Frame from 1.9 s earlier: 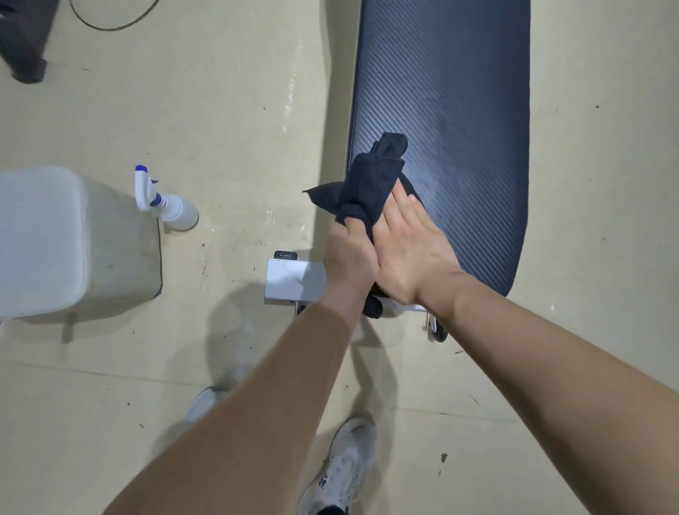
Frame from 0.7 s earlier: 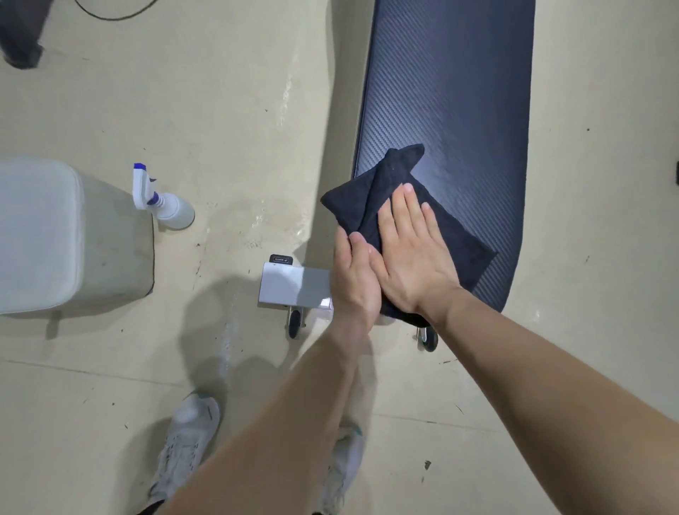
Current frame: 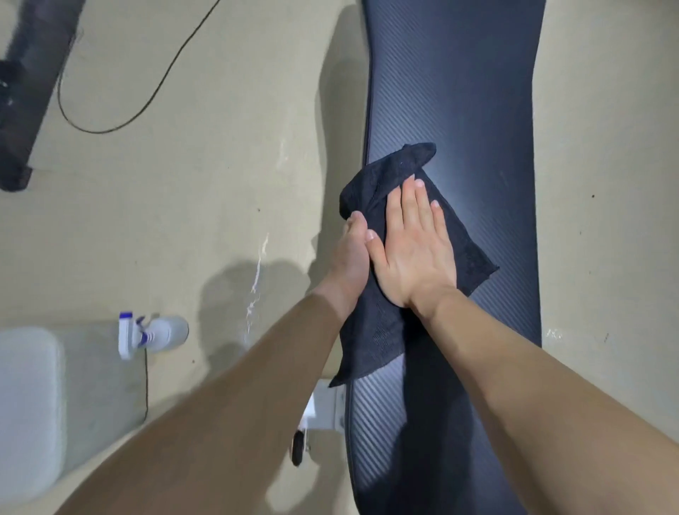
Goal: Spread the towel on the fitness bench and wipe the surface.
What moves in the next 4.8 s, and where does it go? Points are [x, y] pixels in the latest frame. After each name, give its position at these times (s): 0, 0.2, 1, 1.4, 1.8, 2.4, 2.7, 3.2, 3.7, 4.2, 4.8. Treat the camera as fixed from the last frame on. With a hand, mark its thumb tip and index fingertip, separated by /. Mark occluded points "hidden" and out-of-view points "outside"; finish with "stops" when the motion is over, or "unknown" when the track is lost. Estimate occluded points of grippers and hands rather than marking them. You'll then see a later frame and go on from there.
black towel: [401, 255] [402, 187] outside outside outside outside outside outside outside outside outside
left hand: [363, 206]/[377, 219] [364, 140]/[377, 158] outside/[358, 3] outside outside outside outside outside outside outside outside
right hand: [377, 226]/[405, 184] [379, 154]/[409, 116] outside outside outside outside outside outside outside outside outside

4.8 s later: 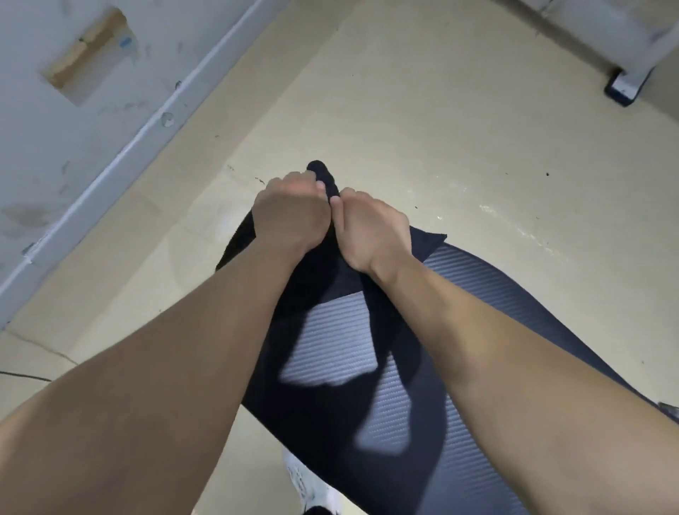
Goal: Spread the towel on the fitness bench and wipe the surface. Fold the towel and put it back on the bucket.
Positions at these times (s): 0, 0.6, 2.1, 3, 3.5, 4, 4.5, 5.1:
black towel: [331, 260] [484, 357] outside outside outside outside outside outside
left hand: [313, 179]/[309, 199] [472, 410]/[480, 361] outside outside outside outside outside outside
right hand: [341, 197]/[348, 216] [502, 354]/[518, 313] unknown

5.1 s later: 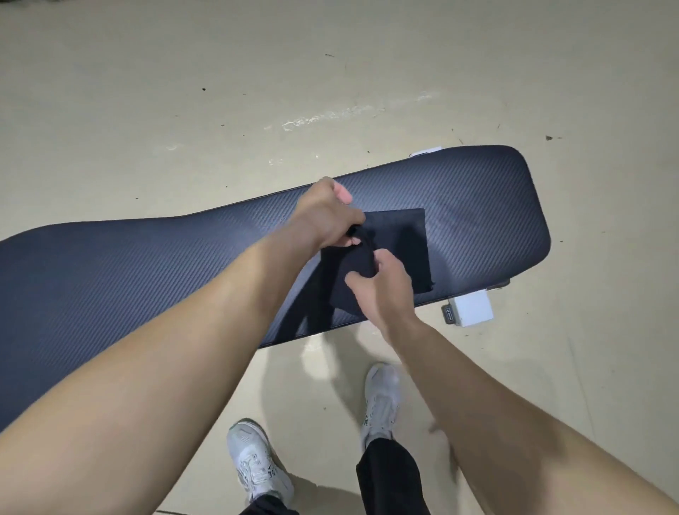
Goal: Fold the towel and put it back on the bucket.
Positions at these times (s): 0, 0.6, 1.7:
black towel: [380, 253] [397, 254] outside
left hand: [358, 216]/[346, 201] [382, 239]/[369, 220] outside/[559, 507]
right hand: [353, 272]/[360, 273] [414, 257]/[437, 245] outside

